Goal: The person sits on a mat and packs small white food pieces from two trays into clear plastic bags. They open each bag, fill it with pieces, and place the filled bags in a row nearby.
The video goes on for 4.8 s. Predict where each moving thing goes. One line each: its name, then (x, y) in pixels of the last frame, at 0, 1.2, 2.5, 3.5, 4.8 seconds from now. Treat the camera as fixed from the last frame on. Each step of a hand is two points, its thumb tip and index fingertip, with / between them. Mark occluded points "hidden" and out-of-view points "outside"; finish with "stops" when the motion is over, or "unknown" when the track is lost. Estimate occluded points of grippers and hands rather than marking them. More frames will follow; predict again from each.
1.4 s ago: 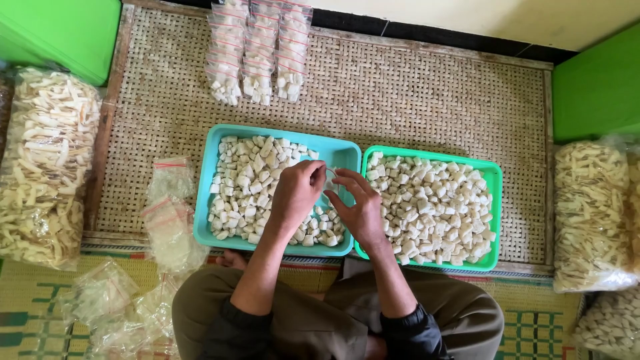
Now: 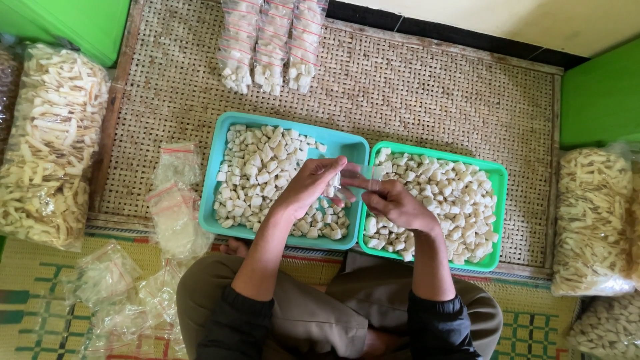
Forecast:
small clear zip bag with red strip: (352, 180) (344, 175) (295, 140) (331, 159) (339, 172)
small white food piece: hidden hidden (323, 165) (350, 156) (331, 179)
left hand: (349, 158)/(363, 173) (337, 158)/(347, 166) (272, 129)/(286, 130) (320, 139)/(335, 144) (335, 146)/(349, 151)
right hand: (365, 197)/(344, 181) (365, 190)/(346, 170) (320, 167)/(321, 164) (355, 156)/(356, 156) (351, 186)/(338, 177)

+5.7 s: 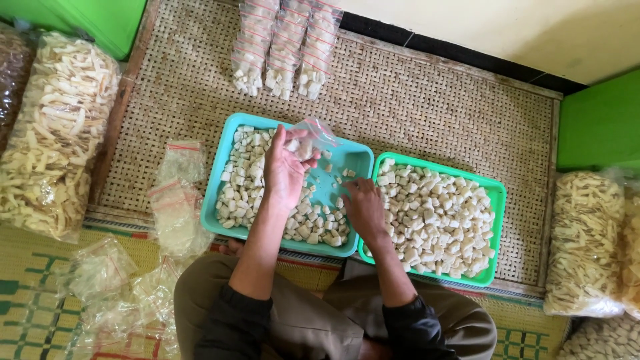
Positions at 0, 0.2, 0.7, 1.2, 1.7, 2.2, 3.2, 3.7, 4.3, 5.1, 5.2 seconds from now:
small clear zip bag with red strip: (311, 140) (311, 138) (308, 137) (308, 138) (331, 152) (344, 164) (351, 172) (368, 171) (363, 170) (305, 136) (309, 132)
small white food piece: hidden hidden hidden hidden (381, 152) (364, 160) hidden hidden hidden hidden hidden
left hand: (279, 128)/(303, 132) (280, 128)/(302, 130) (276, 126)/(299, 126) (273, 127)/(297, 126) (312, 137)/(324, 133) (333, 150)/(343, 147) (367, 181)/(361, 154) (365, 189)/(370, 157) (365, 186)/(366, 161) (308, 137)/(307, 133) (309, 138)/(310, 132)
right hand: (344, 196)/(344, 186) (343, 200)/(341, 191) (342, 206)/(336, 198) (324, 159)/(326, 154) (387, 156)/(390, 146) (364, 168)/(377, 163) (344, 197)/(350, 186) (366, 189)/(367, 172) (376, 178)/(368, 177) (315, 204)/(311, 190) (309, 196)/(306, 185)

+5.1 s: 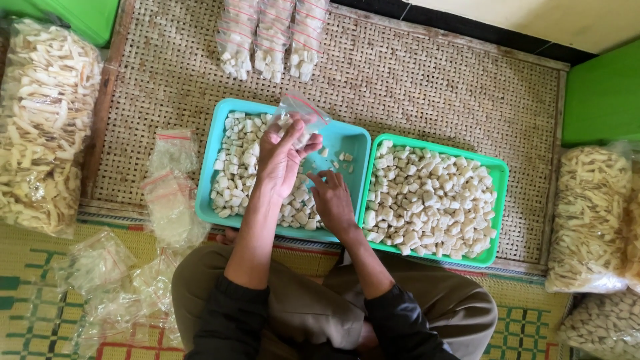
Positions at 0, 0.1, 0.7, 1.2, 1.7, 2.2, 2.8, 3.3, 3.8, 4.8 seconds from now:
small clear zip bag with red strip: (297, 120) (301, 116) (266, 115) (291, 121) (335, 150) (341, 154) (339, 156) (345, 161) (339, 183) (337, 171)
small white food piece: hidden hidden hidden (313, 162) (368, 142) (361, 149) (345, 147) (353, 158) hidden hidden
left hand: (300, 122)/(299, 117) (302, 122)/(302, 115) (228, 113)/(261, 107) (255, 110)/(285, 111) (322, 139)/(331, 131) (332, 137)/(347, 142) (328, 133)/(338, 159) (337, 140)/(352, 143) (351, 165)/(358, 166) (350, 175)/(356, 165)
right hand: (313, 190)/(308, 176) (306, 182)/(302, 171) (289, 166)/(296, 162) (315, 167)/(316, 166) (380, 150)/(381, 148) (370, 153)/(376, 152) (350, 175)/(358, 151) (375, 163)/(367, 160) (358, 185)/(348, 173) (372, 179)/(363, 158)

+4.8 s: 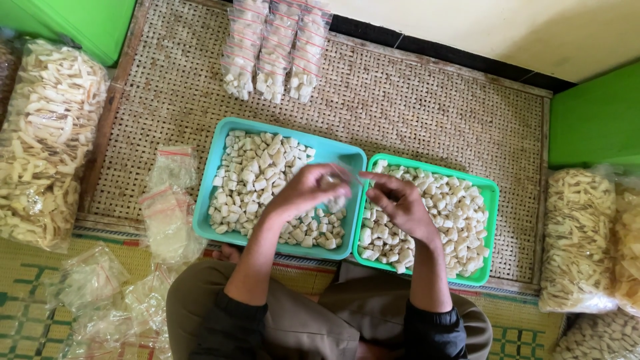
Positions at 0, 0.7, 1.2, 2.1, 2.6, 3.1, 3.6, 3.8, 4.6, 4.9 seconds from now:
small clear zip bag with red strip: (337, 189) (284, 153) (314, 165) (332, 182) (333, 186) (333, 184) (330, 194) (332, 194) (272, 150) (275, 150)
small white food piece: hidden hidden (348, 157) (356, 169) (352, 173) hidden hidden hidden hidden hidden
left hand: (349, 193)/(355, 183) (245, 136)/(289, 124) (297, 138)/(317, 130) (331, 162)/(342, 151) (344, 175)/(349, 153) (350, 188)/(352, 158) (351, 174)/(358, 172) (349, 173)/(355, 173) (246, 126)/(266, 118) (254, 128)/(267, 121)
right hand: (370, 197)/(362, 177) (316, 164)/(307, 153) (346, 165)/(355, 155) (361, 171)/(363, 168) (357, 175)/(357, 172) (355, 187)/(348, 178) (344, 206)/(340, 187) (343, 208)/(334, 194) (322, 176)/(322, 165) (300, 165)/(299, 158)

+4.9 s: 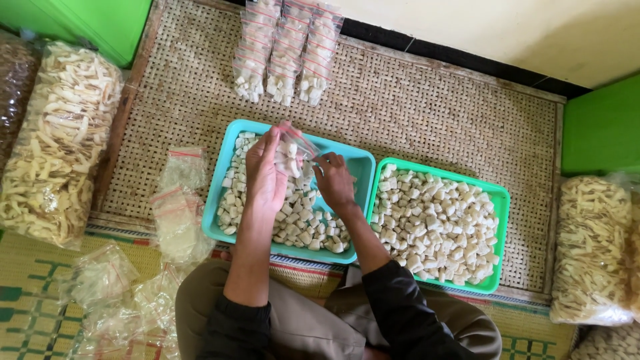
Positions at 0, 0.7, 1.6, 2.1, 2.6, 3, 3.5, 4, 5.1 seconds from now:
small clear zip bag with red strip: (294, 152) (302, 151) (337, 176) (345, 187) (341, 184) (351, 181) (346, 175) (339, 127) (304, 116)
left hand: (274, 130)/(286, 123) (283, 128)/(302, 128) (337, 156)/(346, 154) (356, 170)/(364, 163) (352, 166)/(358, 160) (353, 173)/(357, 165) (347, 167)/(351, 161) (285, 132)/(286, 117) (231, 150)/(242, 127)
right hand: (315, 167)/(314, 160) (310, 164)/(313, 160) (359, 169)/(368, 166) (365, 173)/(361, 174) (357, 188)/(353, 170) (365, 172)/(362, 165) (358, 167)/(362, 160) (354, 120)/(354, 120) (357, 134)/(363, 128)

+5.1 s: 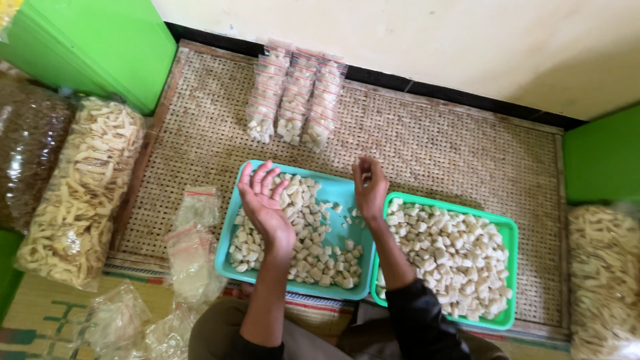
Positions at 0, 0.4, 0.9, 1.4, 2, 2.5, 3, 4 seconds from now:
small clear zip bag with red strip: (186, 247) (186, 247) (174, 272) (173, 273) (206, 292) (328, 291) (347, 271) (345, 268)
left hand: (236, 185)/(247, 163) (183, 199)/(194, 182) (190, 275)/(178, 271) (180, 274)/(159, 258) (202, 268)/(201, 259) (328, 259)/(330, 265) (347, 257)/(349, 260) (342, 250)/(345, 251)
right hand: (356, 165)/(360, 159) (321, 268)/(320, 262) (320, 278)/(320, 271) (322, 278)/(323, 273) (323, 272)/(323, 265) (340, 267)/(335, 263) (342, 258)/(341, 257) (340, 252)/(338, 251)

